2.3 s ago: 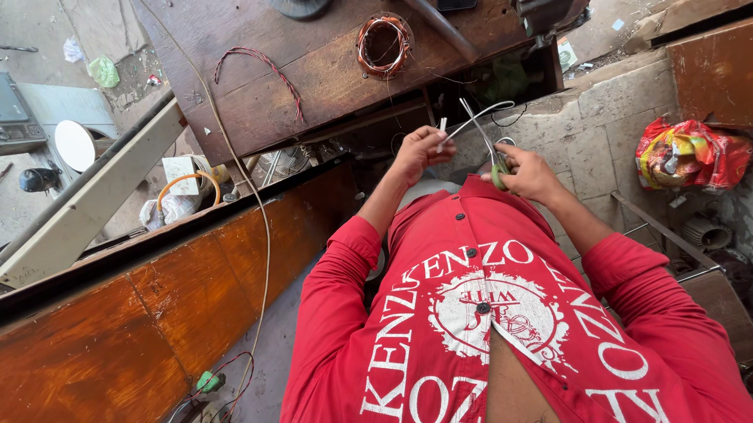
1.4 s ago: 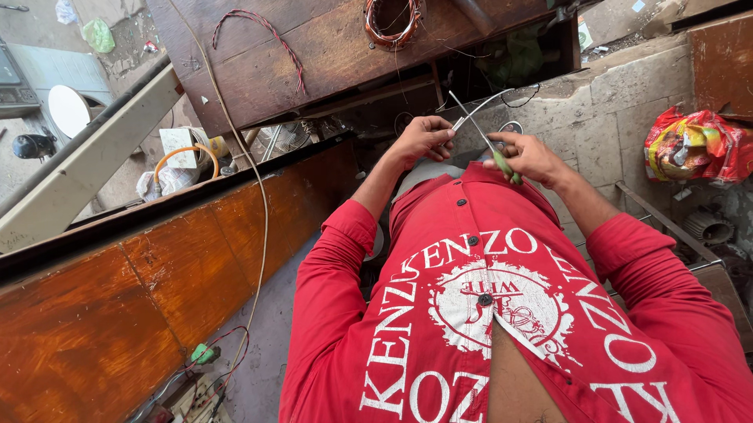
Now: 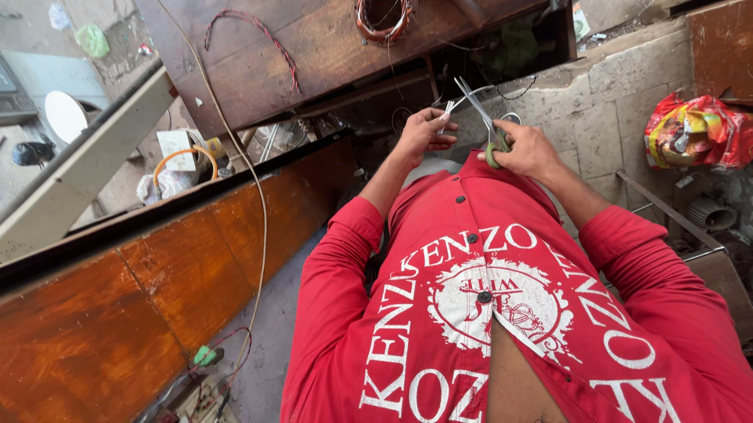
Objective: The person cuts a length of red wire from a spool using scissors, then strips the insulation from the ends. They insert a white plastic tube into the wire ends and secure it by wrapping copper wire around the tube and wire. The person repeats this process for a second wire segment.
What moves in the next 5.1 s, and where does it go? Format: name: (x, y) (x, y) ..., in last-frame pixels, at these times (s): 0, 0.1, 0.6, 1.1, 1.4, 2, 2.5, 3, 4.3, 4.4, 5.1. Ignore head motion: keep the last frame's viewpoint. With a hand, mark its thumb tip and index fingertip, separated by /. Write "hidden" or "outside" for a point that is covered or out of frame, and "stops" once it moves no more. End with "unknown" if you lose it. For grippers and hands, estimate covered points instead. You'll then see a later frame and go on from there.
green-handled scissors: (488, 125) (490, 125) (488, 131) (485, 136) (488, 134) (517, 53) outside outside stops
twisted red and black wire: (266, 27) (266, 27) (266, 27) (266, 27) (266, 27) hidden hidden hidden outside outside outside
long white plastic tube: (473, 93) (473, 95) (472, 100) (473, 109) (473, 104) hidden hidden hidden hidden hidden hidden
short white tube pieces: (447, 110) (443, 112) (450, 117) (455, 122) (455, 117) (446, 105) (429, 63) outside outside outside outside
left hand: (444, 115)/(447, 118) (440, 115)/(443, 118) (445, 121)/(448, 122) (451, 127)/(459, 116) (453, 121)/(461, 109) (445, 116)/(450, 108) (427, 79)/(432, 68) (355, 8)/outside outside/(236, 12) outside/(235, 16) (194, 15)/(209, 26)
right hand: (484, 158)/(496, 124) (485, 159)/(497, 123) (489, 164)/(494, 128) (484, 151)/(483, 132) (486, 147)/(480, 130) (511, 78)/(520, 31) outside outside outside outside outside

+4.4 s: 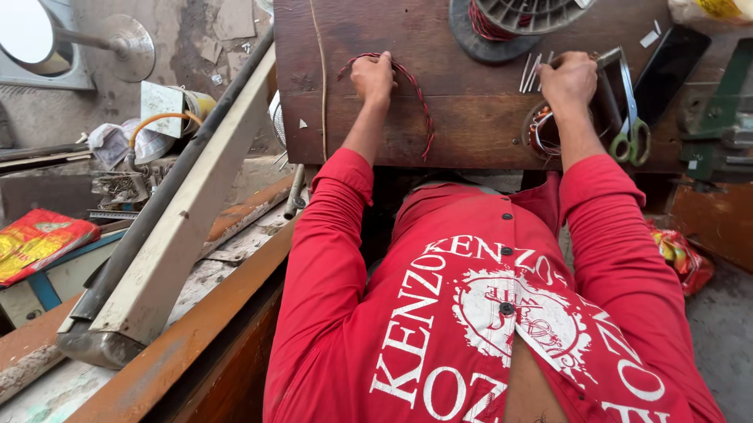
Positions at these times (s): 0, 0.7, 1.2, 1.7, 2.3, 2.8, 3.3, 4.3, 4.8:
twisted red and black wire: (412, 78) (407, 72) (413, 71) (435, 92) (641, 190) (688, 197) (696, 190) outside outside
short white tube pieces: (548, 63) (554, 61) (564, 75) (568, 106) (642, 167) (670, 180) (675, 259) outside outside
left hand: (387, 51)/(387, 67) (353, 54)/(357, 66) (358, 39)/(365, 47) outside (639, 170)/(638, 162) (667, 185)/(665, 182) (662, 185)/(673, 178) (714, 210)/(713, 208) (717, 206)/(714, 205)
right hand: (538, 64)/(552, 63) (555, 66)/(562, 64) (559, 74)/(565, 75) (570, 101)/(562, 98) (635, 180)/(625, 168) (662, 189)/(653, 174) (665, 268)/(660, 260) outside outside

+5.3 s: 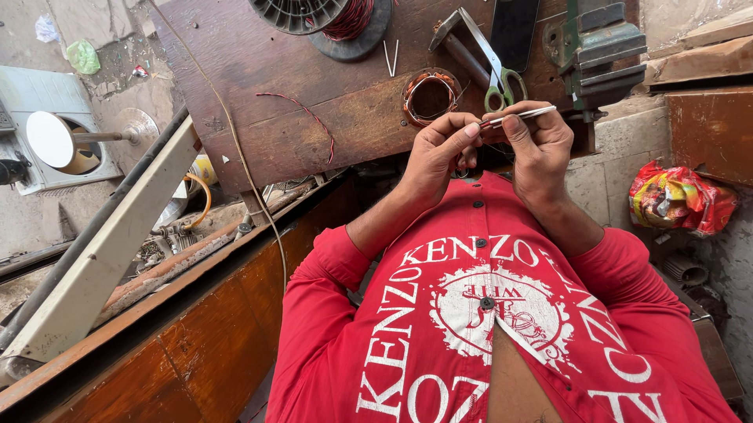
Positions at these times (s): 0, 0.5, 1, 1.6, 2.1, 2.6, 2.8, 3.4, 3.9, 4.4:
twisted red and black wire: (480, 128) (475, 126) (471, 128) (476, 134) (474, 135) (476, 135) (475, 136) (473, 139) (475, 147) (476, 147)
short white tube pieces: (522, 115) (515, 119) (505, 120) (512, 123) (506, 131) (507, 123) (502, 117) (494, 112) (504, 117) (504, 122)
left hand: (469, 126)/(477, 126) (465, 126)/(473, 123) (465, 130)/(475, 125) (469, 134)/(475, 135) (467, 133)/(472, 135) (467, 135)/(476, 131) (470, 137)/(474, 134) (465, 145)/(473, 144) (467, 152)/(473, 151) (468, 150)/(473, 150)
right hand: (511, 117)/(506, 111) (497, 123)/(495, 116) (492, 127)/(489, 118) (506, 119)/(500, 114) (498, 127)/(495, 120) (492, 132)/(488, 125) (489, 134)/(483, 130) (487, 135)/(484, 132) (496, 128)/(492, 117) (484, 137)/(487, 132)

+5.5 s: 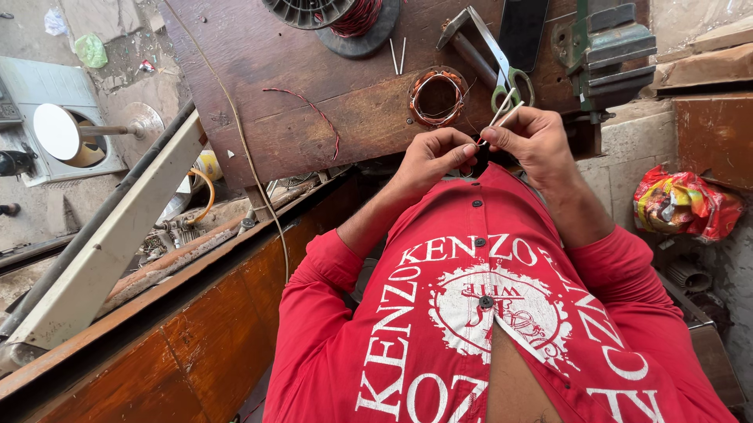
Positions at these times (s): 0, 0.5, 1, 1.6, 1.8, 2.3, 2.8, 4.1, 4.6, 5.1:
twisted red and black wire: (479, 143) (473, 135) (473, 144) (472, 144) (469, 142) stops
short white tube pieces: (506, 110) (501, 109) (497, 116) (503, 118) (499, 127) (505, 122) (497, 124) (490, 116) stops
right hand: (491, 130)/(494, 129) (490, 128)/(486, 127) (489, 131)/(486, 121) (479, 134)/(483, 129) (480, 140)/(479, 132) (488, 137)/(485, 129) (499, 135)/(489, 119) (481, 133)/(476, 129) (469, 136)/(471, 133) (476, 131)/(473, 123)

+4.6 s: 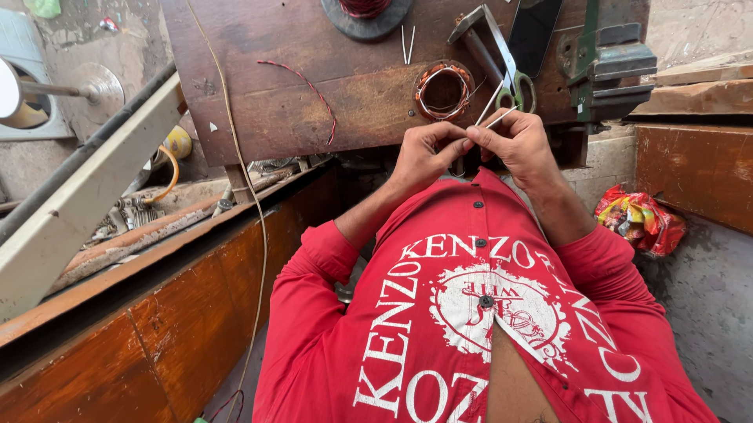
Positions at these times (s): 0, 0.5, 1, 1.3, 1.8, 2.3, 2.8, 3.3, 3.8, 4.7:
green-handled scissors: (511, 69) (511, 69) (511, 69) (511, 69) (511, 69) (511, 69) (511, 69) (507, 69) (456, 140) (445, 134)
twisted red and black wire: (468, 136) (471, 136) (467, 129) (468, 134) (468, 136) (463, 134) (441, 122) (384, 103) (385, 86) (376, 82)
left hand: (469, 142)/(469, 138) (469, 140)/(470, 137) (463, 135)/(464, 130) (467, 138)/(465, 133) (468, 139)/(466, 131) (458, 107)/(467, 105) (422, 88)/(430, 89) (382, 97)/(393, 92) (392, 89)/(398, 79) (387, 84)/(391, 76)
right hand: (476, 131)/(479, 128) (484, 126)/(481, 118) (487, 130)/(480, 111) (479, 122)/(472, 117) (473, 126)/(468, 126) (462, 132)/(460, 134) (450, 145)/(447, 142) (506, 100)/(524, 66) (450, 181)/(448, 121) (444, 180)/(441, 118)

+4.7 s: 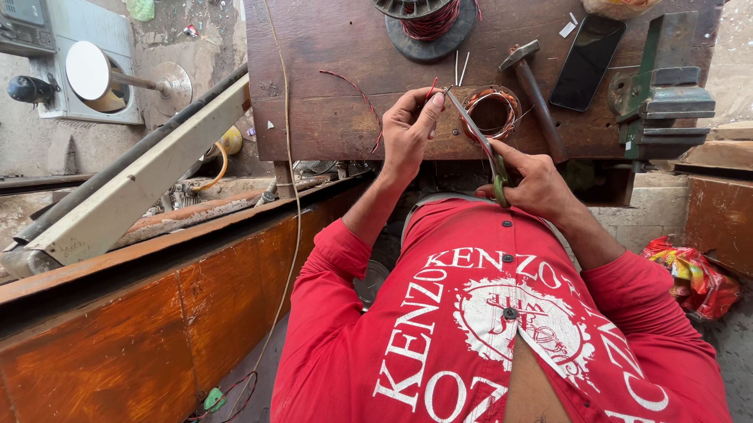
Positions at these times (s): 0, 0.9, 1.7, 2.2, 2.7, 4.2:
green-handled scissors: (488, 150) (487, 146) (491, 139) (527, 127) (484, 149) (574, 84)
twisted red and black wire: (428, 98) (431, 100) (435, 110) (440, 107) (452, 104) (522, 163)
left hand: (438, 100)/(443, 94) (443, 101)/(440, 93) (445, 104)/(446, 97) (444, 105)/(448, 101) (450, 109)/(456, 106) (521, 165)/(522, 166)
right hand: (481, 196)/(485, 137) (481, 193)/(488, 137) (490, 167)/(500, 126) (507, 145)/(515, 118) (472, 186)/(478, 141) (530, 177)/(548, 156)

